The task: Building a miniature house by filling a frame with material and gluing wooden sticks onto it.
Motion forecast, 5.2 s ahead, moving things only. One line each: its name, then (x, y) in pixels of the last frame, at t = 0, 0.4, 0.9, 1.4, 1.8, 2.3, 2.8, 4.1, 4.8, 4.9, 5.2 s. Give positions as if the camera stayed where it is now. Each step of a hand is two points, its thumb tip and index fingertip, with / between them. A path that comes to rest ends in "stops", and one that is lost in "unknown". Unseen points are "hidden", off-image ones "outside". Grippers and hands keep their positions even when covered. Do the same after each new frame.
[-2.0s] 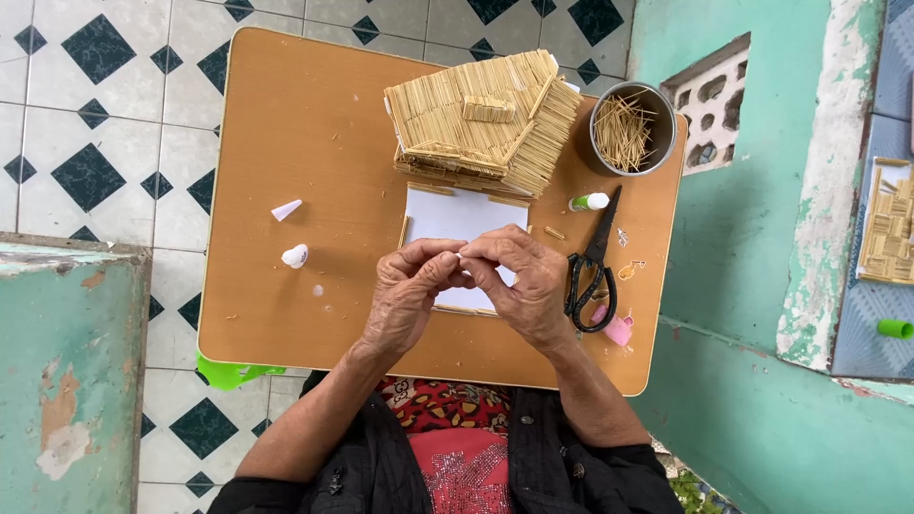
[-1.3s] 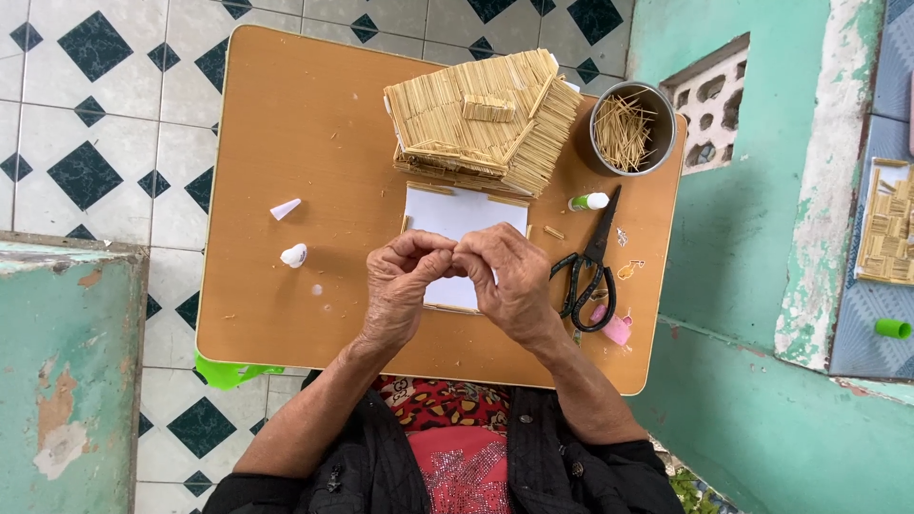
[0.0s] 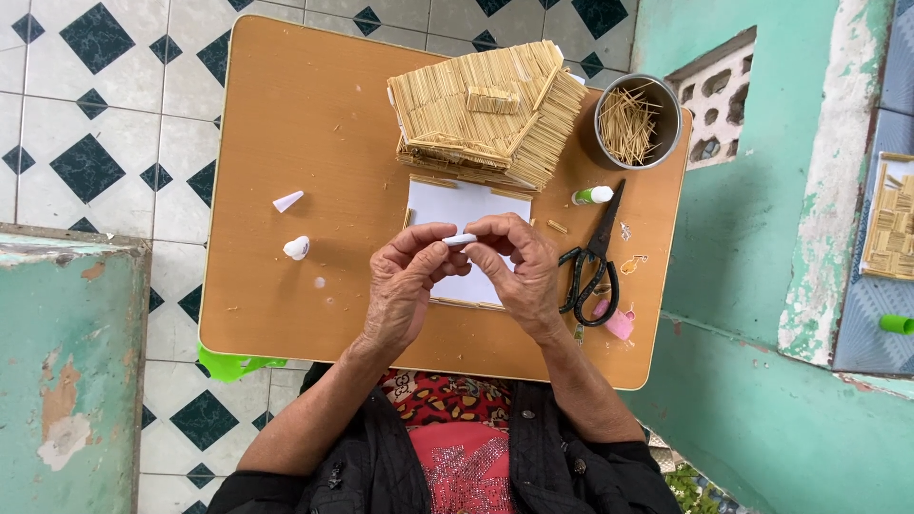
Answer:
small white paper scrap: (460, 240) (463, 239) (465, 243) (464, 244) (464, 247) (462, 250) (462, 251) (460, 255) (448, 255) stops
short wooden stick piece: hidden hidden hidden hidden hidden hidden hidden (460, 243) (450, 241) (448, 239) (440, 236)
left hand: (443, 242)/(451, 228) (445, 239)/(454, 229) (448, 241)/(456, 231) (461, 248)/(462, 232) (461, 252)/(463, 232) (459, 251)/(461, 233) (454, 245)/(460, 235) (450, 236)/(460, 235) (439, 231)/(447, 232) (436, 233)/(446, 232) (440, 241)/(444, 228)
right hand: (467, 244)/(470, 230) (474, 235)/(473, 228) (472, 239)/(472, 228) (473, 241)/(472, 231) (473, 240)/(473, 234) (471, 242)/(473, 243) (470, 248)/(473, 228) (471, 240)/(468, 236) (456, 242)/(451, 231) stops

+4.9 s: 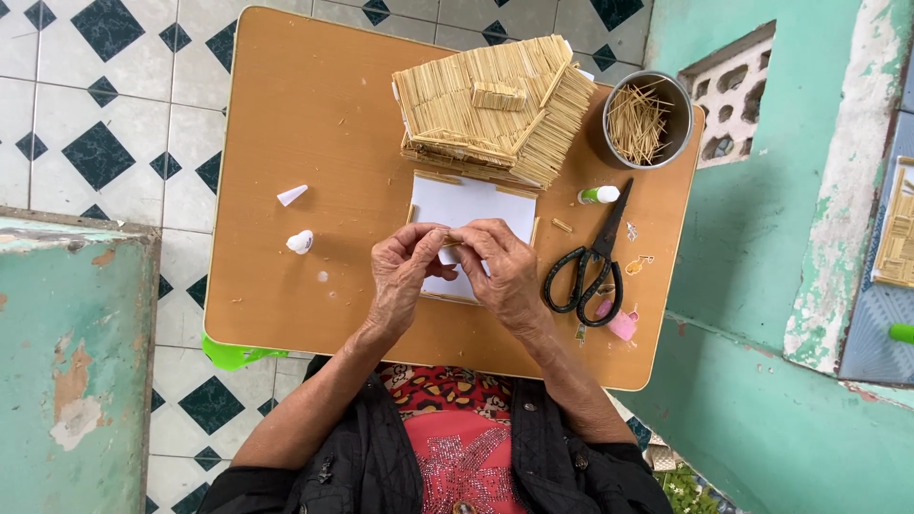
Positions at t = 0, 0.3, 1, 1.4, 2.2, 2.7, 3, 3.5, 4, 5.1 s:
small white paper scrap: (447, 254) (448, 254) (441, 250) (432, 250) (417, 248) (391, 273) (378, 286) stops
short wooden stick piece: (450, 238) (442, 235) (436, 231) (428, 231) (428, 222) (427, 214) (428, 198) (412, 201) (415, 191) hidden
left hand: (438, 232)/(448, 231) (442, 240)/(446, 227) (436, 235)/(442, 228) (431, 236)/(436, 228) (411, 239)/(418, 232) (385, 252)/(378, 251) (356, 287)/(369, 280) (394, 219)/(384, 177) (413, 195)/(411, 190) (411, 198)/(412, 191)
right hand: (456, 241)/(450, 231) (453, 237)/(448, 230) (443, 233)/(445, 227) (432, 231)/(437, 229) (427, 232)/(434, 237) (428, 221)/(435, 225) (432, 205)/(438, 208) (414, 206)/(418, 207) (421, 191)/(420, 197) (419, 191)/(426, 192)

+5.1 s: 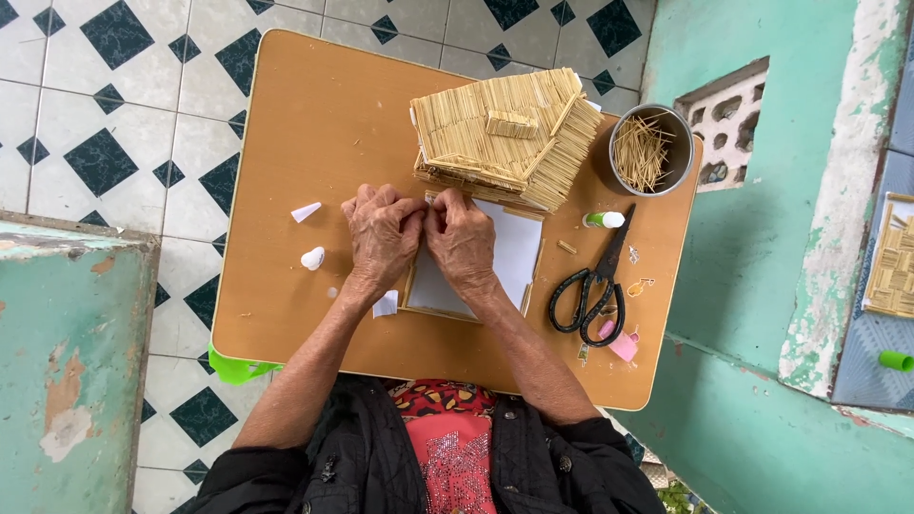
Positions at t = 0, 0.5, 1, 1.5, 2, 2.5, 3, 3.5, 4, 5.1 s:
right hand: (431, 211)/(438, 213) (432, 210)/(436, 212) (434, 210)/(434, 211) (442, 211)/(436, 207) (445, 227)/(441, 208) (439, 221)/(436, 208) stops

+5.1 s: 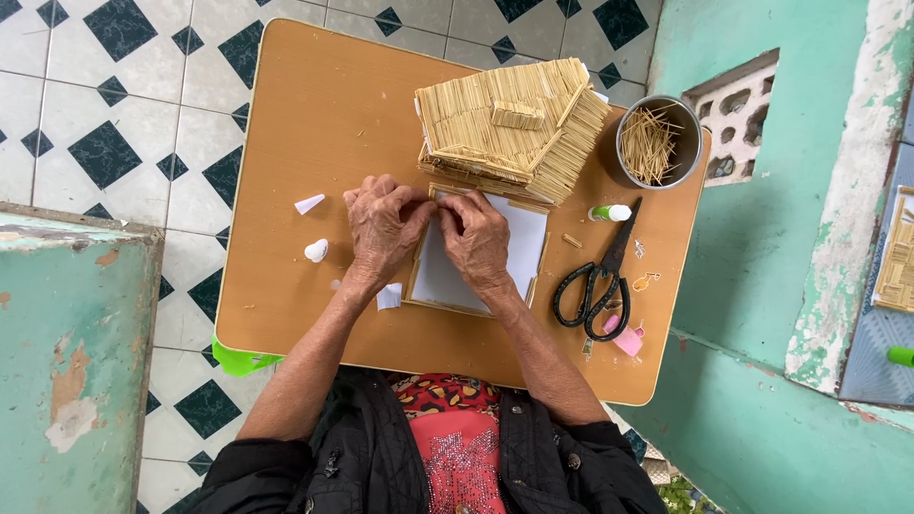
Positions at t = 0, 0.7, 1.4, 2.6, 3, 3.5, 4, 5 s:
right hand: (442, 206)/(439, 206) (447, 206)/(437, 179) (447, 206)/(431, 183) (447, 205)/(437, 181) (449, 205)/(441, 203) stops

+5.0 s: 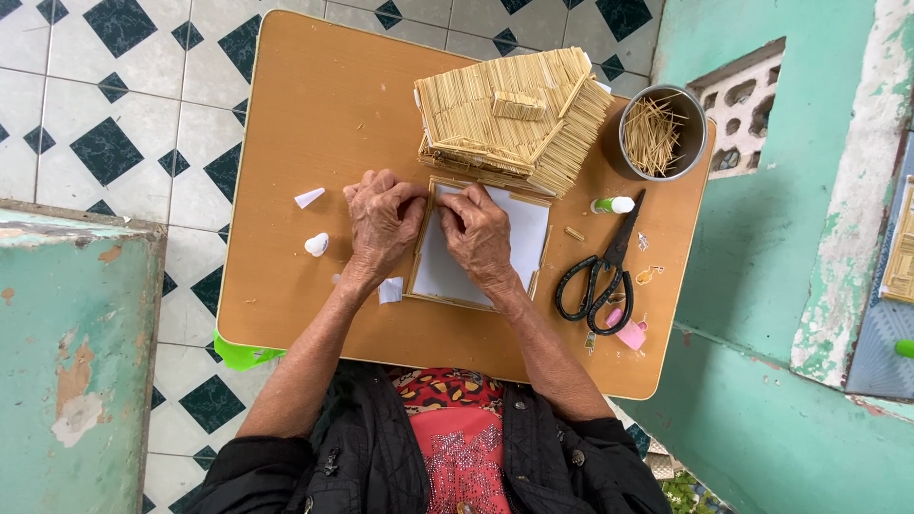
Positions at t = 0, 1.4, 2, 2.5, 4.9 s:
right hand: (442, 204)/(439, 203) (439, 200)/(434, 200) (447, 198)/(443, 197) (441, 207)/(436, 207) (652, 130)/(662, 122)

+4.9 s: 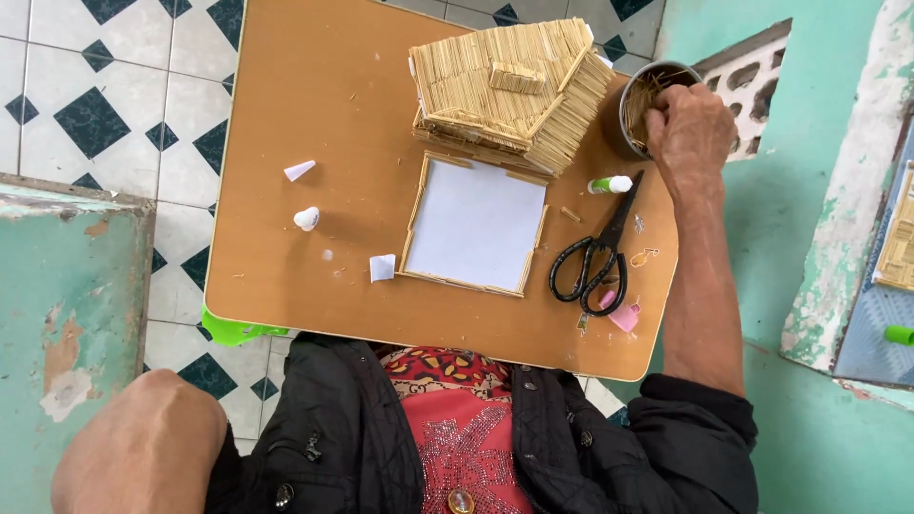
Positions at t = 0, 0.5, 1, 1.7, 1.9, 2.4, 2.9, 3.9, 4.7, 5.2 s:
right hand: (654, 109)/(664, 101) (685, 101)/(680, 101) (618, 203)/(611, 160) (448, 191)/(441, 177) (448, 190)/(440, 176) (444, 189)/(435, 176) (445, 193)/(436, 179) (446, 191)/(436, 179) (469, 212)/(461, 203) (444, 215)/(435, 206)

